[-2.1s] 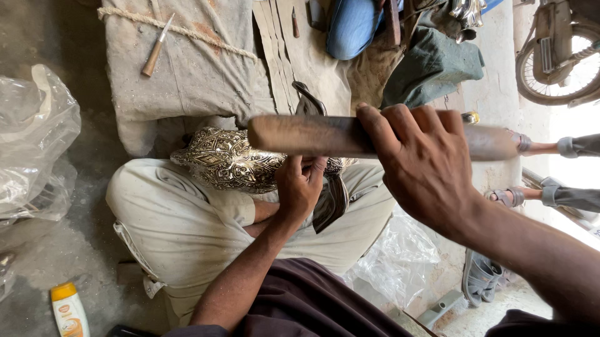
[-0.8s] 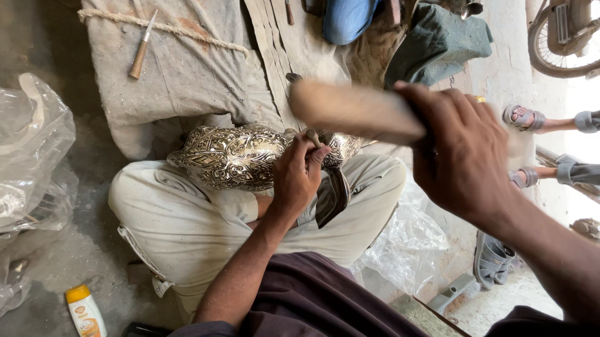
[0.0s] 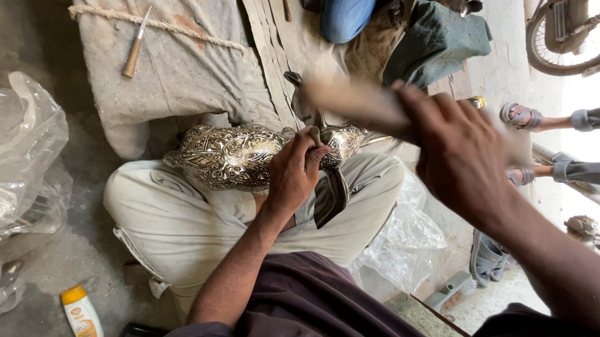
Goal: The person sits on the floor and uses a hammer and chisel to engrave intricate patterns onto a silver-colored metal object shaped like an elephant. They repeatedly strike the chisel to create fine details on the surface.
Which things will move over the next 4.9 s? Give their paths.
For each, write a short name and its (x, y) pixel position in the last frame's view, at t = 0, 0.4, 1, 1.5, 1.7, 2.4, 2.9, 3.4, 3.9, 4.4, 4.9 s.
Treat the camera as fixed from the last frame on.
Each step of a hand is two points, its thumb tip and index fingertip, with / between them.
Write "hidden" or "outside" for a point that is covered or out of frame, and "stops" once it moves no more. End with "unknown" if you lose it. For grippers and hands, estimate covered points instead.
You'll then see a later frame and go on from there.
engraved metal elephant: (262, 155) (262, 155) (262, 155) (311, 154) (308, 157) (312, 168) (334, 152) (324, 155) (273, 151) stops
flat wooden mallet: (403, 114) (400, 103) (405, 132) (458, 76) (422, 100) (450, 201) (542, 168) (509, 168) (444, 133) (440, 132) (439, 117)
small metal chisel: (316, 139) (317, 141) (312, 154) (282, 133) (282, 142) (286, 149) (285, 151) (306, 142) (369, 140) (373, 150) (363, 146)
left hand: (327, 148)/(318, 134) (329, 149)/(320, 136) (329, 150)/(321, 144) (302, 142)/(286, 134) (302, 149)/(286, 141) (306, 162)/(292, 152) (301, 163)/(287, 153) (322, 155)/(310, 142) (367, 153)/(371, 140) (352, 150)/(374, 144) (358, 160)/(362, 144)
right hand: (423, 120)/(405, 85) (420, 125)/(413, 87) (422, 130)/(416, 99) (440, 113)/(453, 79) (426, 144)/(437, 140) (427, 232)/(438, 204) (497, 209)/(496, 186) (483, 190)/(474, 166) (417, 157)/(425, 144) (412, 149)/(417, 145) (412, 143)/(412, 135)

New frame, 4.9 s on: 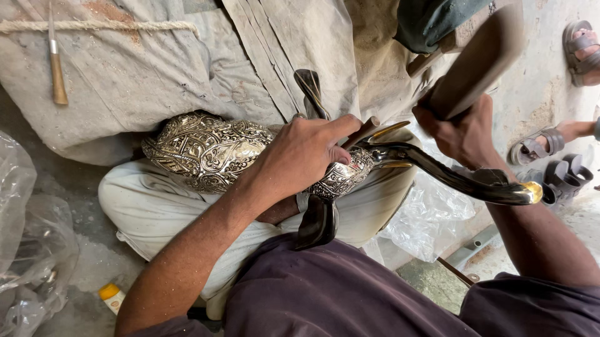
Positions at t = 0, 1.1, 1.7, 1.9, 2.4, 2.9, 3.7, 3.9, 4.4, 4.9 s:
engraved metal elephant: (251, 150) (251, 150) (251, 150) (251, 150) (251, 150) (251, 150) (251, 150) (251, 150) (256, 165) (271, 176)
flat wooden mallet: (469, 70) (429, 63) (416, 115) (474, 78) (462, 97) (439, 116) (475, 146) (496, 138) (437, 198) (414, 216)
small metal chisel: (358, 135) (327, 149) (327, 166) (327, 132) (362, 144) (358, 154) (362, 169) (356, 169) (295, 177) (331, 204)
left hand: (352, 155)/(356, 131) (331, 168)/(327, 146) (334, 183)/(334, 165) (335, 155)/(333, 126) (356, 163)/(371, 134) (345, 162)/(366, 148) (337, 158)/(369, 163) (335, 160)/(359, 162) (308, 187)/(301, 175) (340, 225)/(336, 196)
right hand: (429, 109)/(431, 98) (410, 100)/(412, 84) (422, 111)/(426, 87) (438, 116)/(449, 79) (436, 106)/(454, 88) (476, 101)/(447, 93) (432, 90)/(442, 83) (427, 98)/(447, 86) (400, 193)/(413, 188) (404, 232)/(411, 208)

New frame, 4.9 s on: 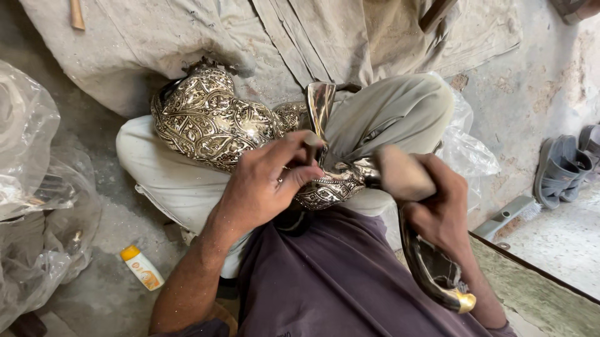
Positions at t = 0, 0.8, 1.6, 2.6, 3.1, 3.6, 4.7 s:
flat wooden mallet: (408, 175) (458, 179) (452, 156) (424, 182) (454, 160) (442, 149) (459, 198)
small metal chisel: (311, 150) (375, 177) (371, 159) (367, 164) (354, 158) (363, 158) (335, 175)
left hand: (321, 173)/(317, 140) (354, 178)/(380, 167) (363, 179)/(363, 155) (359, 180)/(364, 157) (339, 169)/(361, 143) (335, 166)/(358, 151) (340, 181)/(341, 163)
right hand: (396, 192)/(406, 166) (430, 186)/(456, 175) (438, 182)/(444, 158) (435, 197)/(440, 173) (439, 185)/(453, 170) (432, 170)/(441, 152) (437, 188)/(464, 183)

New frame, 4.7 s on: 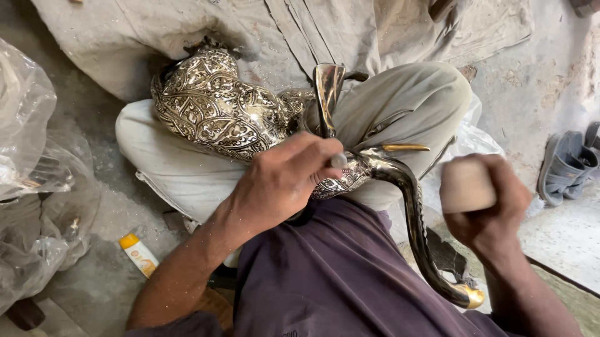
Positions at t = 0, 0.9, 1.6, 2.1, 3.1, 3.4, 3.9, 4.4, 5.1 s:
flat wooden mallet: (471, 185) (415, 103) (400, 79) (429, 162) hidden hidden (536, 117) (440, 131) (387, 100)
small metal chisel: (337, 163) (320, 143) (291, 147) (345, 171) (241, 167) (290, 149) (337, 154) (338, 159) (292, 150)
left hand: (342, 169)/(342, 149) (329, 163)/(319, 134) (308, 161)/(291, 143) (320, 172)/(344, 159) (267, 174)/(249, 159) (301, 172)/(295, 136) (331, 175)/(338, 150) (324, 163)/(345, 145) (305, 165)/(294, 147)
right hand: (446, 174)/(477, 169) (427, 103)/(424, 77) (430, 100)/(420, 58) (436, 149)/(445, 136) (448, 151)/(458, 140) (460, 151)/(472, 141) (483, 147)/(499, 133) (456, 128)/(462, 109) (429, 102)/(417, 71)

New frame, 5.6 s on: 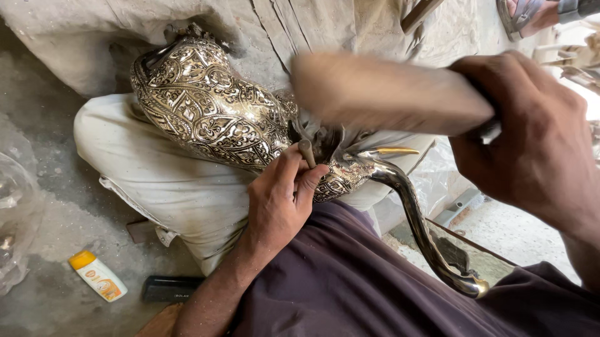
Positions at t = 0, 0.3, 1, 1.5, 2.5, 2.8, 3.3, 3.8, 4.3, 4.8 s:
flat wooden mallet: (422, 98) (435, 148) (444, 171) (507, 119) (366, 80) (382, 94) (404, 111) (480, 187) (498, 172) (462, 118)
small metal chisel: (307, 154) (346, 171) (358, 187) (341, 151) (297, 141) (295, 146) (299, 150) (345, 179) (350, 191) (310, 149)
left hand: (324, 169)/(309, 155) (336, 174)/(351, 151) (341, 178)/(355, 169) (340, 172)/(345, 141) (317, 155)/(297, 150) (314, 160)/(300, 158) (316, 161)/(299, 158) (323, 173)/(345, 169) (324, 179)/(345, 177) (316, 169)/(315, 137)
right hand: (454, 111)/(454, 74) (458, 143)/(469, 126) (457, 149)/(467, 142) (458, 159)/(483, 126) (431, 85)/(415, 65) (426, 84)/(405, 57) (449, 103)/(429, 69) (439, 164)/(468, 139) (438, 157)/(460, 139) (457, 142)/(486, 103)

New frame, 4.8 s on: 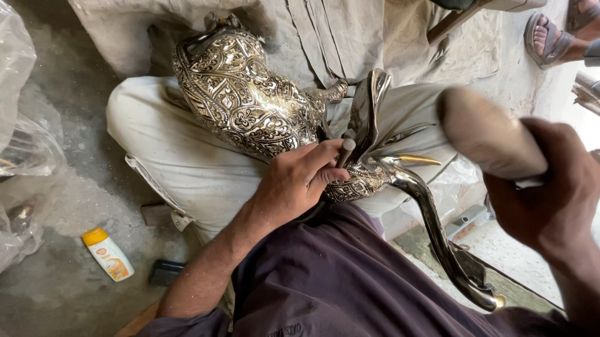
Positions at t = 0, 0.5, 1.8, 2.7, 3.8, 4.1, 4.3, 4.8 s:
flat wooden mallet: (497, 139) (460, 131) (494, 114) (468, 136) (473, 127) (472, 135) (478, 137) (484, 142)
small metal chisel: (344, 154) (340, 157) (377, 139) (386, 138) (378, 141) (379, 142) (369, 148) (374, 149)
left hand: (347, 174)/(352, 143) (347, 175)/(347, 146) (384, 161)/(384, 125) (391, 150)/(389, 129) (382, 156)/(386, 128) (382, 157)/(385, 133) (369, 162)/(376, 138) (373, 162)/(381, 138)
right hand: (490, 162)/(524, 126) (494, 143)/(479, 119) (486, 144)/(510, 98) (474, 144)/(467, 113) (483, 139)/(479, 110) (483, 151)/(488, 113) (491, 153)/(490, 117) (482, 146)/(498, 118)

